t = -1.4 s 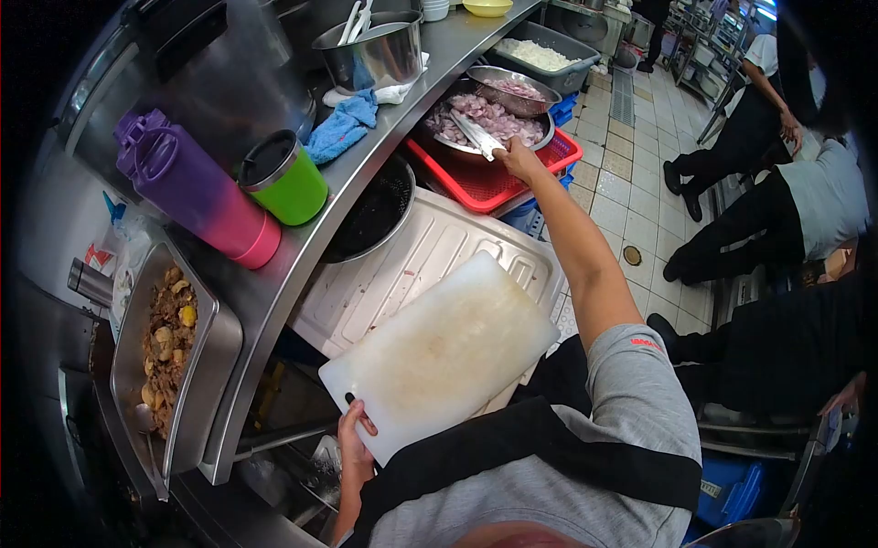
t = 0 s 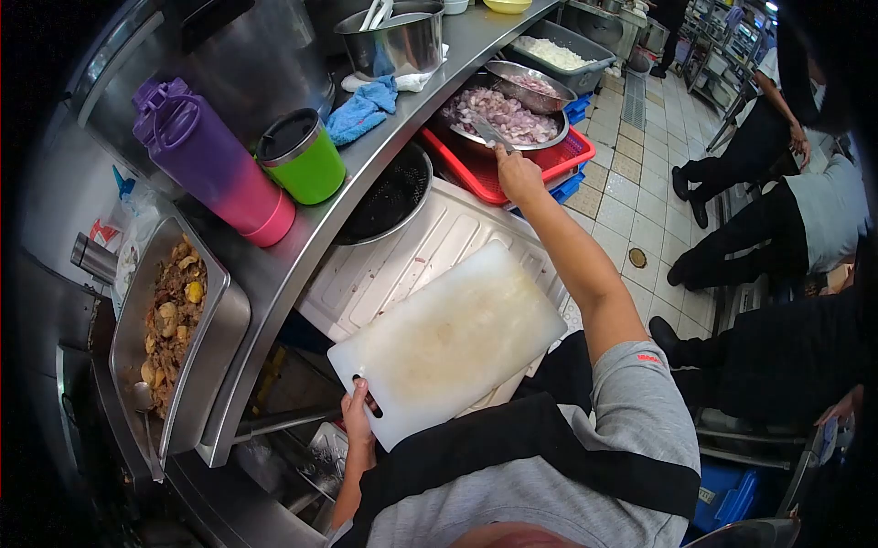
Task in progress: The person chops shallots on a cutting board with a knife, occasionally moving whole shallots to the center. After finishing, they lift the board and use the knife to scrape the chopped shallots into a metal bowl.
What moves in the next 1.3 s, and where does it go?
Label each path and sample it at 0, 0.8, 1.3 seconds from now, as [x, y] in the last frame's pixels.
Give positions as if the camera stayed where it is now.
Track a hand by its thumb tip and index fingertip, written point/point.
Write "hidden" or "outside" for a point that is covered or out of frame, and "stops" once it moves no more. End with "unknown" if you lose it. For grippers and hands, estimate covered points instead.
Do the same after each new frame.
right hand: [507, 162]/[500, 146] [524, 172]/[522, 153] [518, 173]/[513, 160]

